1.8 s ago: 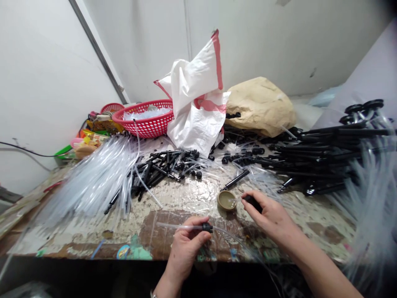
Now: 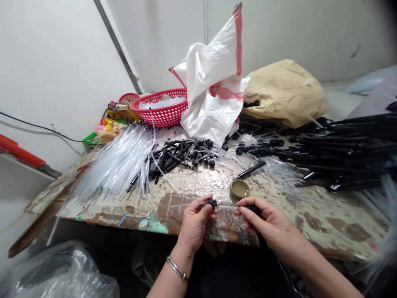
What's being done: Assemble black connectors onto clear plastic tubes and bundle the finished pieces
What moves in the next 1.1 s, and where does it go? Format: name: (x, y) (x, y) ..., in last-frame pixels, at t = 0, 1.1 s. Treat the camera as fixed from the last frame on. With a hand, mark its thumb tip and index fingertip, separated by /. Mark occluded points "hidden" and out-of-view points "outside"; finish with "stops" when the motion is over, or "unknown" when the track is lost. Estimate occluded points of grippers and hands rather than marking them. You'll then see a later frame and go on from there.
long clear tube with black sleeve: (251, 210) (240, 208)
right hand: (239, 207)/(236, 207) (224, 206)/(226, 207)

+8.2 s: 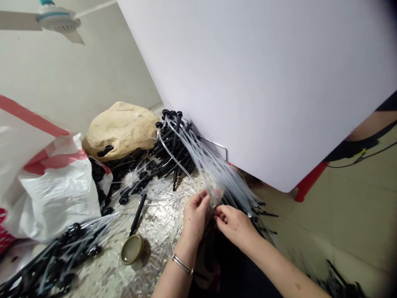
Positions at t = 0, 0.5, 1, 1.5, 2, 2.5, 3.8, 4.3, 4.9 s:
bundle of clear tubes with black connectors: (200, 170) (194, 173) (182, 174) (184, 175) (185, 175) (186, 175) (187, 178) stops
left hand: (211, 195)/(210, 190) (204, 190)/(204, 192) (198, 192)/(201, 189) (204, 194)/(207, 192) (199, 192)/(204, 195) (203, 192)/(205, 190) (201, 193)/(206, 197) stops
right hand: (218, 216)/(216, 218) (218, 217)/(213, 220) (214, 202)/(212, 193) (211, 209)/(209, 210) (220, 199)/(218, 193) (218, 195)/(217, 196) (222, 192)/(221, 186) (223, 197)/(222, 190) (226, 200)/(224, 192)

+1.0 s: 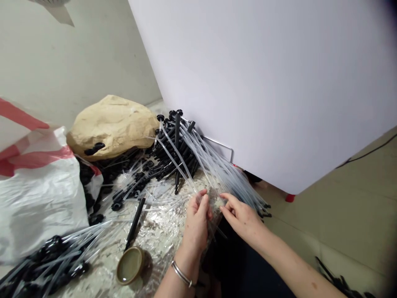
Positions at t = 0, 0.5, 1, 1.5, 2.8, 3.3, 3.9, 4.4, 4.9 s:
bundle of clear tubes with black connectors: (189, 176) (191, 177) (193, 177) (195, 177) (196, 180) (196, 182) stops
left hand: (207, 196)/(209, 192) (215, 198)/(215, 195) (210, 196)/(214, 200) (214, 195)/(215, 193) (212, 197)/(216, 201) stops
right hand: (223, 207)/(218, 197) (220, 214)/(218, 216) (228, 203)/(224, 196) (226, 199)/(225, 200) (230, 196)/(228, 189) (232, 200)/(229, 193) (235, 204)/(231, 195) (238, 208)/(233, 204) (232, 214)/(229, 214)

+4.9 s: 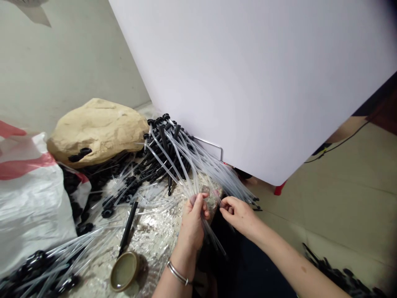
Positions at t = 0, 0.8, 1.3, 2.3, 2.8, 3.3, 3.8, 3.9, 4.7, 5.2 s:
left hand: (204, 193)/(207, 196) (205, 193)/(209, 195) (208, 196)/(209, 195) (208, 194)/(209, 194) (209, 195)/(210, 194) (207, 195)/(207, 197) (208, 195)/(208, 192) (211, 197)/(208, 192) stops
right hand: (223, 209)/(221, 210) (222, 219)/(216, 218) (223, 209)/(217, 207) (231, 201)/(226, 193) (227, 197)/(223, 194) (221, 210)/(222, 211) (217, 219)/(214, 223) (218, 217)/(215, 223) (229, 189)/(232, 190) (230, 202)/(226, 200)

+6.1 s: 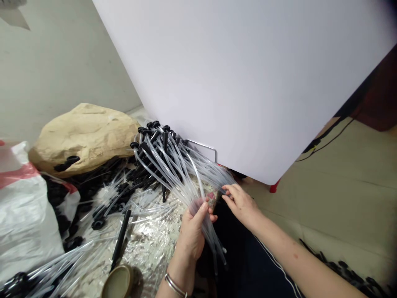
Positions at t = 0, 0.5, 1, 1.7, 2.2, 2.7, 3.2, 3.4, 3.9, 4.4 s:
right hand: (225, 195)/(221, 190) (227, 196)/(226, 195) (229, 201)/(225, 201) (225, 210)/(219, 212) (224, 203)/(223, 205) (227, 206)/(224, 210) (230, 187)/(228, 185) (233, 186)/(231, 185) (234, 185)/(232, 184) (221, 222)/(215, 221)

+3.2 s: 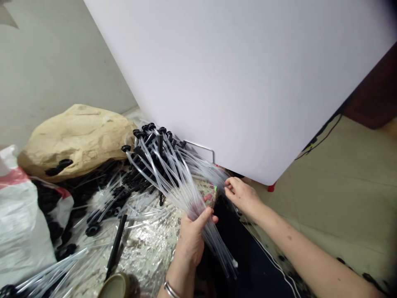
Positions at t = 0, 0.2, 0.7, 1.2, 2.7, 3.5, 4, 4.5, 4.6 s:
left hand: (211, 207)/(208, 199) (212, 206)/(208, 199) (211, 207)/(208, 201) (210, 207)/(210, 202) (208, 203)/(207, 208) (213, 206)/(210, 204) stops
right hand: (228, 189)/(226, 187) (231, 188)/(229, 187) (233, 187)/(231, 186) (221, 225)/(214, 224) (221, 210)/(218, 207) (218, 228)/(213, 232) (223, 202)/(224, 192) (228, 195)/(227, 195) (226, 200)/(224, 200)

